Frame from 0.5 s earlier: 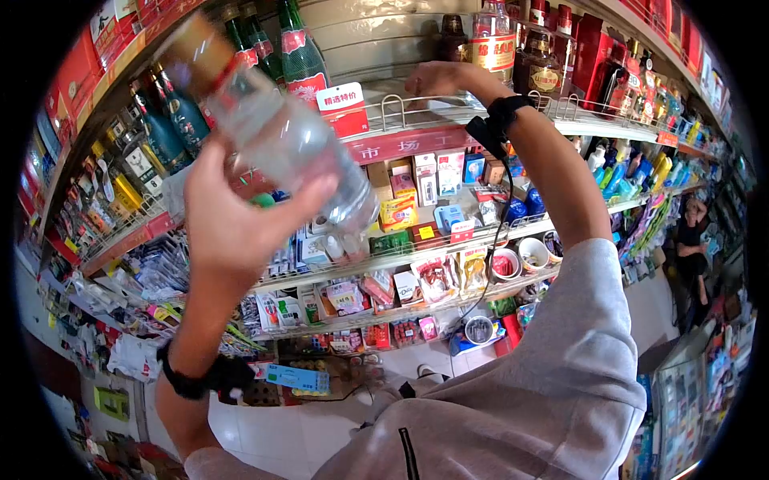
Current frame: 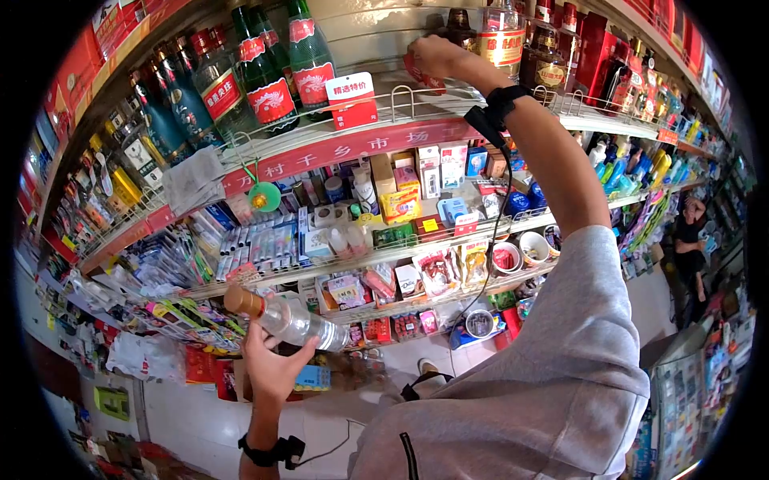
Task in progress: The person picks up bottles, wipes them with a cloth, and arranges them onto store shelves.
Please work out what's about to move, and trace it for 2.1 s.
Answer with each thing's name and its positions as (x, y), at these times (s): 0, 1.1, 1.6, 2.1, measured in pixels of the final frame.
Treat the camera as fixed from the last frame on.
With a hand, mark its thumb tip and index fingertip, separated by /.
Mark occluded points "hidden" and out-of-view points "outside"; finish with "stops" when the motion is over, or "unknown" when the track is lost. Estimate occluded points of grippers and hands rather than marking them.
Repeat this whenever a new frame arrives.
clear glass bottle with gold cap: (288, 320) (298, 365) (303, 402) (353, 423)
red paper tag marked 40: (423, 72) (365, 107) (344, 264) (397, 374)
left hand: (319, 343)/(280, 302) (317, 373)/(291, 358) (322, 403)/(295, 396) (364, 422)/(346, 418)
right hand: (423, 64)/(419, 59) (393, 96)/(390, 84) (357, 252)/(352, 244) (397, 368)/(397, 367)

